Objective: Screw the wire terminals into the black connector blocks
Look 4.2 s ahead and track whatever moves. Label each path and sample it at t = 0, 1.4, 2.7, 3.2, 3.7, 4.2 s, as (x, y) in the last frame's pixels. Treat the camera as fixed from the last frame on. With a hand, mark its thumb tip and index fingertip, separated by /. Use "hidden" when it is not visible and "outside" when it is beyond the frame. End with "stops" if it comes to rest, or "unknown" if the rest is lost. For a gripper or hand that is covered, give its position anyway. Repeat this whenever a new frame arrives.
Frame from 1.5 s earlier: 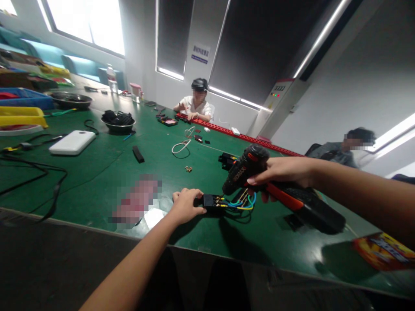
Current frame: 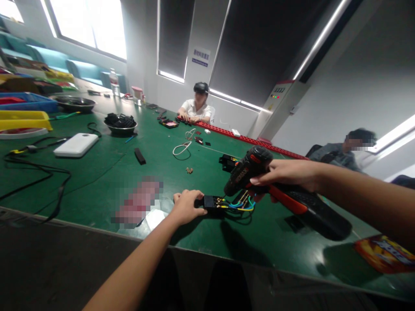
black and orange cordless drill: (279, 189) (282, 194) (286, 196) (273, 195) (275, 194) (279, 194)
right hand: (251, 185)/(249, 186) (257, 190)/(251, 187) (260, 192)/(255, 193) (243, 175)/(240, 183) (243, 178)/(242, 184) (249, 177)/(245, 184)

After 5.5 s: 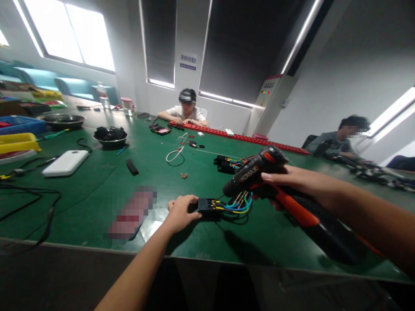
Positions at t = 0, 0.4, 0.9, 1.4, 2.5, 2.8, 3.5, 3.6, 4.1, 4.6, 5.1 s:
black and orange cordless drill: (287, 194) (281, 200) (270, 202) (277, 202) (269, 204) stops
black connector block with coloured wires: (211, 207) (206, 202) (209, 200) (209, 202) (206, 202) stops
left hand: (198, 213)/(199, 202) (192, 206)/(194, 193) (210, 190)/(211, 189) (215, 197)/(212, 197) (213, 197)/(209, 198) (211, 196)/(209, 200) (212, 194)/(210, 198) (211, 194)/(210, 198) (213, 190)/(211, 194) (199, 181)/(203, 180) (210, 189)/(209, 186)
right hand: (259, 176)/(253, 178) (279, 180)/(260, 191) (279, 191)/(264, 187) (285, 192)/(268, 190) (277, 191)/(265, 195) (275, 190)/(262, 194) (273, 190)/(261, 192) (273, 190)/(261, 192) (270, 189)/(254, 194) stops

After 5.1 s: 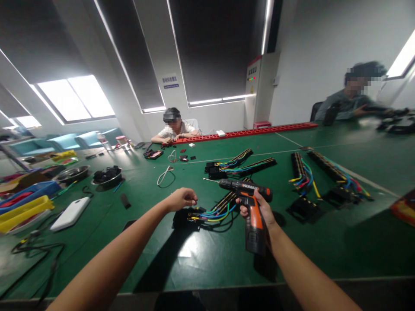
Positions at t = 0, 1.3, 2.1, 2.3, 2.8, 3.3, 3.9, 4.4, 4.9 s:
left hand: (196, 204)/(195, 202) (196, 209)/(196, 207) (194, 207)/(193, 205) (193, 207)/(194, 206) (192, 210)/(195, 205) (192, 211)/(196, 204) (192, 210)/(194, 211) (197, 216)/(201, 217) (198, 214)/(201, 215)

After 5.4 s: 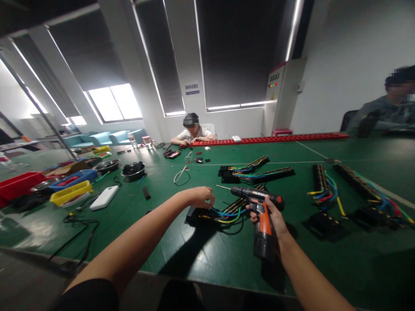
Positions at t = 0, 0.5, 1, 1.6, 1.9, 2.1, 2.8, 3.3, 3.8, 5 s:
left hand: (209, 208)/(212, 208) (209, 207)/(212, 207) (202, 206)/(209, 203) (204, 207)/(212, 204) (204, 207)/(212, 204) (204, 207)/(211, 205) (210, 220)/(211, 218) (209, 218)/(210, 217) (210, 217)/(210, 215) (210, 219)/(208, 219)

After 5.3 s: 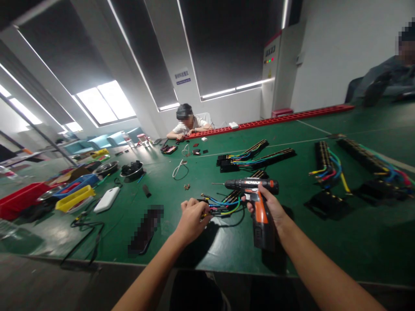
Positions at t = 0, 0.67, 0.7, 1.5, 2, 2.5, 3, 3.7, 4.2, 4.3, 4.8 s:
black and orange cordless drill: (259, 206) (258, 206) (258, 207) (259, 206) (259, 203) (252, 200) (241, 199) (233, 201) (233, 201) (233, 199) (206, 191)
left hand: (209, 215)/(207, 214) (206, 237)/(212, 227) (205, 237)/(211, 227) (204, 235)/(212, 223) (197, 221)/(202, 218) (195, 215)/(196, 201) (195, 217)/(197, 205) stops
right hand: (256, 186)/(243, 190) (254, 187)/(244, 195) (254, 187)/(245, 195) (256, 186)/(245, 192) (259, 186)/(247, 192) (231, 192)/(235, 191) (219, 195)/(228, 192) (210, 198)/(224, 196) (212, 198)/(227, 199) (211, 195)/(225, 196) (182, 175)/(194, 186)

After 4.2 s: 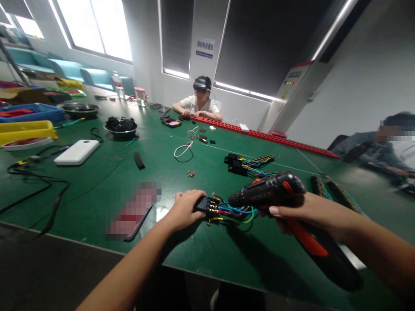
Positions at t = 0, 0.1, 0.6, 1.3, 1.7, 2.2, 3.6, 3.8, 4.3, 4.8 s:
black and orange cordless drill: (298, 224) (296, 221) (267, 201) (270, 193) (278, 193) (276, 194) (281, 199) (281, 198) (285, 202) (289, 203)
right hand: (269, 211)/(273, 214) (268, 207)/(270, 209) (234, 169)/(238, 186) (237, 188)/(237, 189) (245, 186)/(244, 188) (242, 189)/(240, 189) (249, 198)/(244, 190) (249, 199)/(245, 191) (253, 201)/(248, 193) (256, 202)/(250, 193)

